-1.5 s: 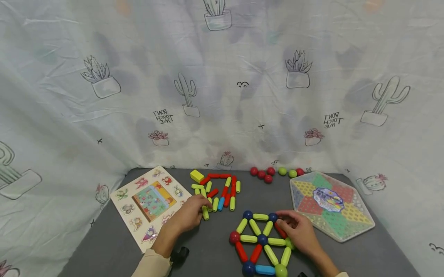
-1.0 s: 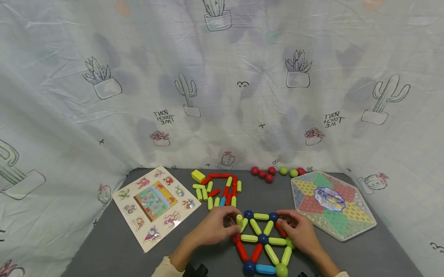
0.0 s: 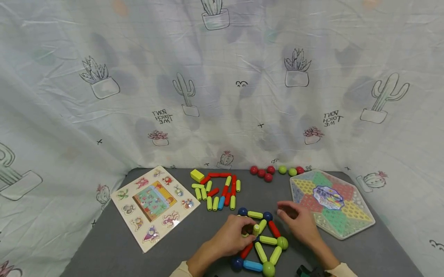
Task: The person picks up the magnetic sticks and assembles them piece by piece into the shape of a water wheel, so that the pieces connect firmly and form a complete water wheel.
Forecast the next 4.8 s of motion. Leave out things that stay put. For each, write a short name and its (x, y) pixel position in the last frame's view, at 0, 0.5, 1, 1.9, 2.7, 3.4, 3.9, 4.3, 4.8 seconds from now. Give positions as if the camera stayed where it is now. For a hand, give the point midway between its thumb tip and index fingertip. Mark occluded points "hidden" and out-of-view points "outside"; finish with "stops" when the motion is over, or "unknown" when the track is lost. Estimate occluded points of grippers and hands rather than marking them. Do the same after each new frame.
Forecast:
hexagonal magnetic wheel assembly: (256, 242) (255, 242) (255, 242) (255, 242) (254, 244) (242, 249) stops
lime green magnetic stick: (256, 231) (256, 231) (256, 231) (256, 231) (255, 237) (242, 243) stops
red magnetic ball: (268, 178) (268, 178) (267, 178) (260, 220) (236, 235) stops
lime green magnetic stick: (239, 185) (239, 185) (239, 185) (239, 185) (239, 185) (239, 185) (239, 186) (249, 194) (258, 219)
left hand: (256, 237) (257, 238) (257, 238) (256, 238) (253, 242) (241, 249) stops
right hand: (276, 209) (276, 177) (266, 177) (263, 217) (269, 207) (243, 187) (237, 187) (246, 192) (256, 218)

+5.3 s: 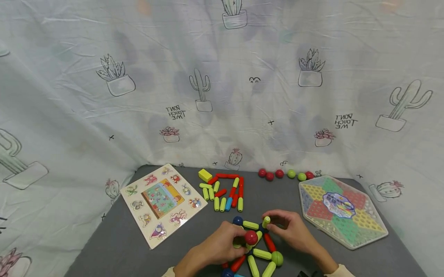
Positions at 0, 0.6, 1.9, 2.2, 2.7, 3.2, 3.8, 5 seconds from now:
hexagonal magnetic wheel assembly: (249, 251) (249, 251) (249, 252) (249, 252) (249, 252) (249, 252) (251, 247) (267, 244)
lime green magnetic stick: (249, 246) (249, 247) (249, 247) (249, 247) (249, 247) (249, 247) (252, 243) (269, 239)
red magnetic ball: (251, 237) (251, 237) (251, 237) (251, 237) (251, 237) (251, 237) (255, 236) (272, 231)
lime green magnetic stick: (266, 222) (266, 224) (266, 224) (266, 224) (266, 224) (266, 224) (264, 219) (251, 215)
red magnetic ball: (270, 176) (270, 176) (269, 177) (267, 188) (269, 217) (270, 218) (268, 212) (255, 207)
left hand: (249, 251) (248, 252) (247, 253) (248, 253) (248, 252) (249, 253) (237, 229) (240, 248)
right hand: (263, 224) (285, 194) (269, 176) (269, 188) (271, 217) (279, 228) (275, 247) (291, 242)

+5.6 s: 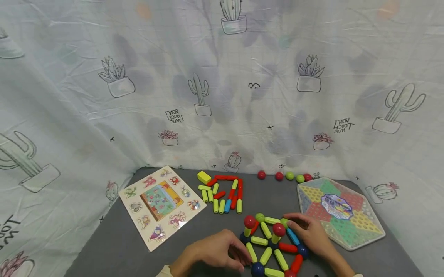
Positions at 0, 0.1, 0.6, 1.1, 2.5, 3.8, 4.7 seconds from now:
red magnetic ball: (279, 230) (278, 230) (275, 227) (275, 227) (275, 227) (277, 224) (275, 219)
lime green magnetic stick: (247, 231) (247, 231) (244, 233) (244, 233) hidden (253, 252) (258, 251)
red magnetic ball: (249, 222) (249, 222) (247, 224) (247, 224) (247, 224) (255, 242) (259, 241)
lime green magnetic stick: (216, 205) (216, 205) (216, 205) (216, 208) (261, 225) (267, 232) (268, 229)
left hand: (245, 267) (238, 256) (214, 205) (216, 210) (264, 229) (242, 253) (221, 214)
right hand: (284, 220) (283, 220) (278, 217) (278, 217) (279, 217) (283, 245) (285, 227)

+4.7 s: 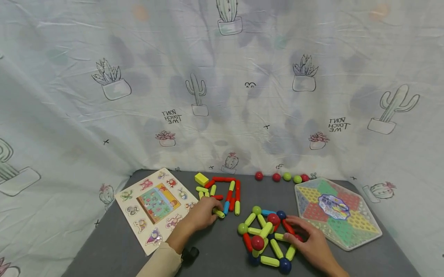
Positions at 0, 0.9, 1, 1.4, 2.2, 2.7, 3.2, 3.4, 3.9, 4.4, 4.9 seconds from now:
hexagonal magnetic wheel assembly: (270, 237) (272, 238) (275, 240) (276, 243) (265, 236) (267, 237) (271, 247) (271, 246) (270, 247) stops
red magnetic ball: (273, 220) (275, 221) (278, 223) (280, 227) (269, 231) stops
lime green magnetic stick: (256, 252) (258, 254) (260, 256) (259, 260) (246, 265) stops
red magnetic ball: (257, 242) (260, 244) (262, 246) (261, 250) (247, 255) stops
lime green magnetic stick: (266, 230) (268, 232) (271, 234) (271, 237) (259, 241) stops
lime green magnetic stick: (219, 213) (245, 225) (248, 226) (250, 228) (240, 219) (242, 220) (247, 227) (247, 228) (244, 231) (239, 234) (239, 234)
red magnetic ball: (276, 178) (276, 178) (276, 178) (276, 178) (275, 178) (270, 186) (250, 218) (248, 219) (242, 224) stops
left hand: (219, 216) (247, 228) (249, 229) (251, 233) (240, 226) (243, 227) (247, 234) (247, 233) (243, 239) (227, 210) (222, 210)
right hand: (283, 229) (282, 229) (285, 232) (289, 229) (275, 173) (269, 186) (251, 215) (248, 216) (283, 226) (288, 234) (288, 235)

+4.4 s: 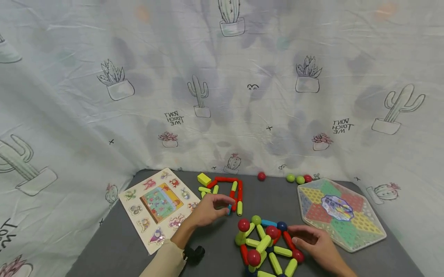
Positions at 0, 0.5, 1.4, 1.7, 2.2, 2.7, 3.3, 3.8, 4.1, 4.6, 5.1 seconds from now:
red magnetic ball: (272, 232) (272, 232) (272, 232) (272, 232) (272, 232) (274, 230) (280, 230) (284, 231) stops
lime green magnetic stick: (252, 268) (252, 268) (252, 268) (252, 268) (252, 268) (254, 265) (258, 262) (254, 251) stops
red magnetic ball: (254, 258) (254, 258) (254, 258) (254, 258) (254, 258) (255, 255) (260, 252) (256, 241) stops
lime green magnetic stick: (264, 244) (264, 244) (264, 244) (264, 244) (264, 244) (265, 241) (271, 240) (270, 236) stops
lime green magnetic stick: (241, 234) (241, 234) (241, 234) (242, 234) (242, 234) (242, 234) (250, 230) (255, 222) stops
red magnetic ball: (243, 225) (243, 225) (243, 225) (243, 225) (243, 225) (242, 225) (250, 220) (256, 212) stops
blue magnetic stick: (229, 209) (227, 210) (245, 203) (263, 217) (258, 228) (257, 228) (266, 225) (270, 221) stops
lime green magnetic stick: (239, 208) (239, 208) (239, 208) (239, 208) (239, 208) (239, 208) (239, 208) (239, 208) (239, 208) (240, 214) (244, 218)
left hand: (230, 210) (224, 210) (245, 203) (263, 219) (261, 232) (245, 238) (249, 237) (254, 225) (243, 212) (239, 215) (243, 217)

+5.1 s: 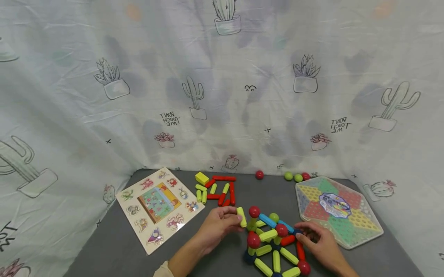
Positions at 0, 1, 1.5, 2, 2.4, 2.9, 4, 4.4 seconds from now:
hexagonal magnetic wheel assembly: (275, 245) (275, 245) (271, 244) (265, 235) (273, 239) (271, 240) stops
red magnetic ball: (282, 231) (282, 231) (276, 228) (269, 216) (276, 221) (273, 224) stops
lime green magnetic stick: (251, 251) (251, 251) (250, 255) (257, 254) (280, 266) (286, 268) stops
red magnetic ball: (254, 241) (254, 241) (251, 245) (259, 244) (284, 256) (290, 259) stops
lime green magnetic stick: (268, 235) (268, 235) (264, 236) (264, 229) (280, 237) stops
red magnetic ball: (255, 212) (255, 212) (247, 213) (239, 217) (252, 237) (255, 248) stops
blue magnetic stick: (268, 221) (268, 221) (261, 221) (254, 216) (264, 229) (264, 235) stops
lime green magnetic stick: (241, 217) (254, 225) (249, 227) (248, 229) (268, 246) (272, 253) stops
red magnetic stick: (226, 204) (226, 204) (226, 204) (226, 204) (226, 204) (226, 204) (241, 222) (242, 225)
left hand: (241, 216) (248, 221) (247, 229) (241, 233) (245, 252) (228, 213) (244, 226) (243, 230)
right hand: (293, 232) (293, 233) (288, 237) (290, 233) (290, 230) (285, 236) (284, 236) (293, 220)

